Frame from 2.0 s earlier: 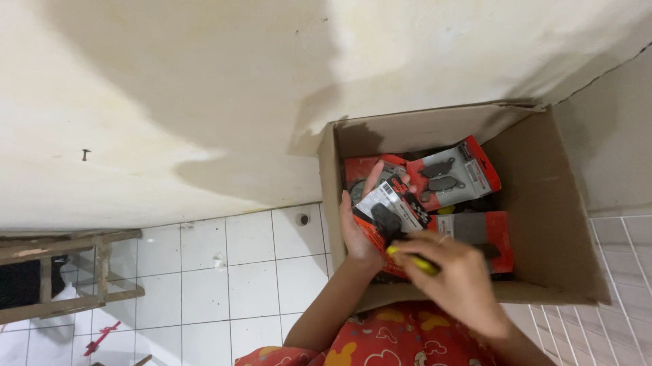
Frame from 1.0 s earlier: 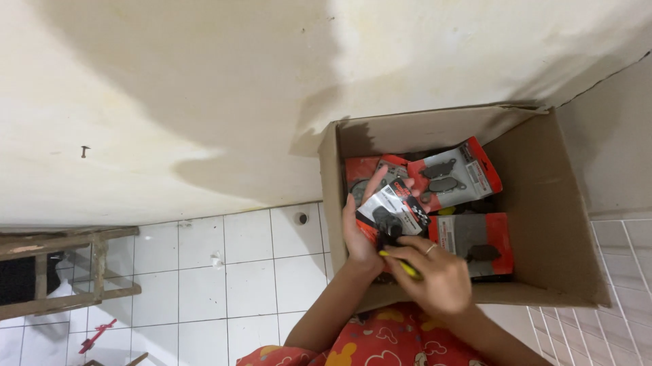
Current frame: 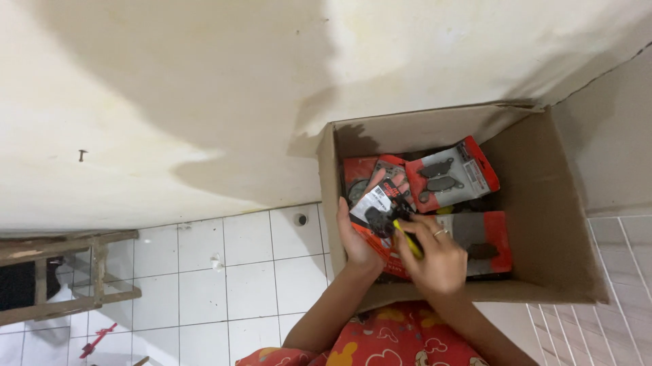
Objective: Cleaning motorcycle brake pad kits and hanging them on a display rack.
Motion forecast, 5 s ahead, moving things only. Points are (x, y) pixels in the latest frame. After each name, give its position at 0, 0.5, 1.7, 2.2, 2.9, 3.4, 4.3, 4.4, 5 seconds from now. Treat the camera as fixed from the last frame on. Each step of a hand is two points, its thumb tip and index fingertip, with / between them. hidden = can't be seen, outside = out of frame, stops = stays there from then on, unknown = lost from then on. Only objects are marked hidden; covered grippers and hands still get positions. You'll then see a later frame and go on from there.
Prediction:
small orange, white and black carded pack with a black part: (382, 220) (389, 219) (368, 236) (371, 235) (362, 236) (380, 228) (377, 209) (377, 208) (400, 203)
yellow and dark grey cleaning cloth: (407, 238) (437, 263) (410, 268) (418, 265) (435, 276) (419, 235) (422, 235) (419, 236) (396, 234)
left hand: (340, 198)/(381, 172) (343, 194)/(389, 176) (358, 195)/(381, 202) (370, 216)/(387, 216) (366, 210)/(375, 209) (365, 209)/(374, 195) (395, 212)/(382, 208) (391, 224)/(387, 213) (339, 209)/(379, 191)
right hand: (402, 237)/(406, 226) (427, 244)/(430, 232) (401, 266)/(390, 240) (403, 256)/(395, 241) (425, 268)/(425, 246) (408, 221)/(412, 217) (416, 219)/(418, 205) (412, 223)/(412, 213) (394, 234)/(390, 230)

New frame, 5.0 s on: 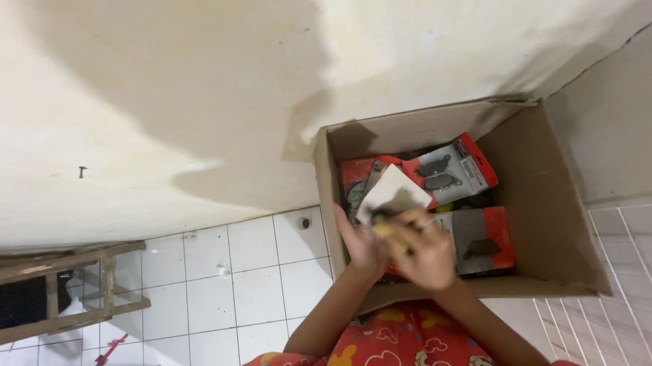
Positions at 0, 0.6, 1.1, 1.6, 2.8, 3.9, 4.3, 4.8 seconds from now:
small orange, white and black carded pack with a black part: (393, 199) (387, 215) (397, 201) (380, 212) (381, 209) (399, 205) (399, 203) (376, 211)
yellow and dark grey cleaning cloth: (389, 230) (408, 204) (364, 223) (415, 221) (407, 251) (377, 242) (376, 233) (420, 236)
left hand: (333, 208)/(372, 188) (384, 213)/(384, 201) (369, 210)/(377, 197) (351, 200)/(377, 195) (339, 197)/(371, 189) (359, 204)/(384, 204) (361, 203)/(379, 203) (335, 205)/(350, 197)
right hand: (387, 230)/(383, 226) (396, 188)/(396, 182) (381, 227)/(377, 224) (405, 210)/(407, 203) (398, 234)/(399, 226) (380, 226)/(375, 220) (375, 224)/(378, 219) (411, 208)/(416, 193)

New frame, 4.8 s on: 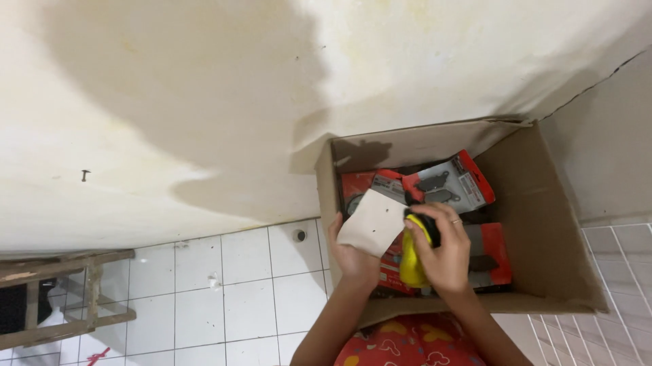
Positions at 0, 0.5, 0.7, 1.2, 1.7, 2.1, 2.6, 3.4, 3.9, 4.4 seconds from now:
small orange, white and black carded pack with a black part: (373, 223) (377, 218) (366, 218) (359, 222) (369, 223) (378, 206) (385, 224) (382, 195) (392, 187) (383, 198)
yellow and dark grey cleaning cloth: (417, 247) (415, 268) (410, 288) (386, 274) (380, 291) (377, 263) (415, 224) (396, 218) (379, 204) (378, 248)
left hand: (333, 215)/(348, 208) (344, 222)/(356, 183) (346, 217)/(358, 180) (324, 220)/(355, 179) (339, 220)/(369, 181) (337, 214)/(372, 191) (356, 203)/(387, 197) (350, 198)/(387, 182) (351, 178)/(398, 162) (345, 186)/(385, 158)
right hand: (408, 220)/(413, 205) (405, 251)/(405, 237) (398, 272)/(393, 246) (385, 245)/(383, 228) (367, 262)/(364, 249) (357, 237)/(363, 230) (401, 195)/(409, 189) (383, 241)/(377, 216) (385, 209)/(380, 196) (382, 253)/(370, 233)

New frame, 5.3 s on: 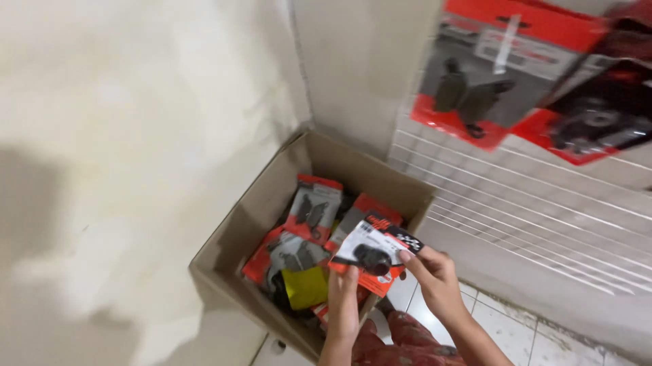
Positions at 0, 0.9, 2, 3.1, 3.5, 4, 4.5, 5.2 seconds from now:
small orange, white and black carded pack with a black part: (374, 255) outside outside (596, 215) (591, 194) (589, 170) (592, 138) hidden
left hand: (353, 270)/(361, 255) outside outside (578, 204)/(580, 201) (583, 185)/(583, 184) (583, 159)/(581, 158) (529, 228)/(531, 221) (391, 358)/(397, 357)
right hand: (403, 257)/(392, 259) outside outside (595, 203)/(596, 199) (595, 187)/(599, 184) (592, 161)/(602, 159) (589, 219)/(608, 207) (387, 258)/(383, 261)

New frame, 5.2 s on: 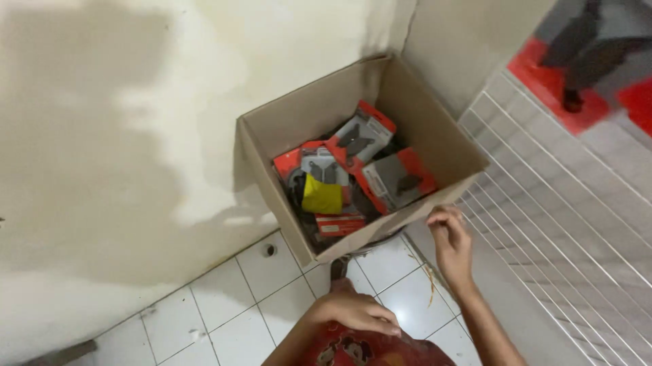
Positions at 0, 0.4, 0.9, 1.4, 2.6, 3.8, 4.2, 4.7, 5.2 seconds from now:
yellow and dark grey cleaning cloth: (320, 195) (295, 209) (298, 181) (343, 92) (365, 78) (333, 163) (318, 156) (317, 151) (318, 164)
red and grey Yamaha brake pad pack: (360, 137) (360, 137) (360, 137) (360, 137) (329, 155) (308, 147) (285, 140) (277, 139) (288, 154)
left hand: (393, 328)/(394, 332) (323, 289)/(304, 308) (293, 239)/(293, 260) (315, 184)/(320, 179) (296, 165)/(302, 155) (293, 141)/(295, 138) (259, 142)/(260, 140) (242, 150)/(244, 145) (261, 168)/(258, 149)
right hand: (431, 223)/(426, 224) (309, 217)/(311, 217) (300, 170)/(304, 171) (358, 93)/(351, 91) (389, 80)/(374, 71) (339, 161)/(338, 143) (317, 146)/(312, 138) (317, 138)/(315, 110) (308, 144)/(317, 145)

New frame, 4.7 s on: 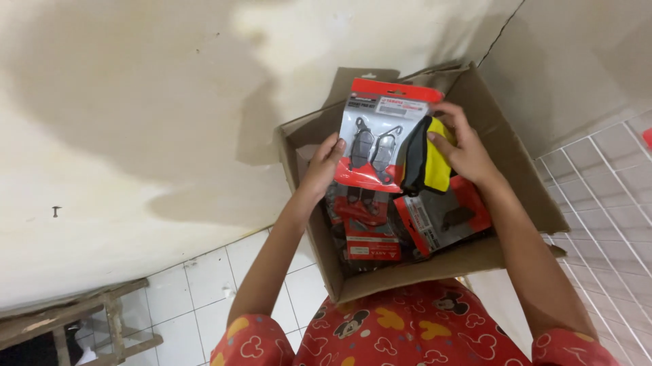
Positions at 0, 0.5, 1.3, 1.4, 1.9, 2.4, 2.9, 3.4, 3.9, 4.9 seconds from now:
yellow and dark grey cleaning cloth: (428, 157) (434, 176) (468, 199) (465, 220) (417, 263) (407, 262) (401, 258) (401, 256) (399, 258) (398, 265)
red and grey Yamaha brake pad pack: (383, 135) (390, 162) (349, 183) (340, 181) (333, 169) (335, 170) (336, 170) (338, 170) (339, 174) (330, 172)
left hand: (343, 141)/(342, 133) (366, 168)/(364, 146) (322, 166)/(355, 158) (316, 166)/(354, 153) (298, 167)/(329, 158) (299, 164)/(334, 158) (303, 167)/(336, 162) (303, 168)/(338, 162) (312, 167)/(342, 165) (321, 159)/(340, 163)
right hand: (429, 140)/(434, 109) (423, 150)/(433, 152) (433, 169)/(437, 164) (424, 189)/(427, 185) (400, 233)/(403, 223) (393, 233)/(392, 212) (386, 230)/(389, 209) (409, 220)/(403, 212) (416, 217)/(405, 202) (412, 223)/(409, 227)

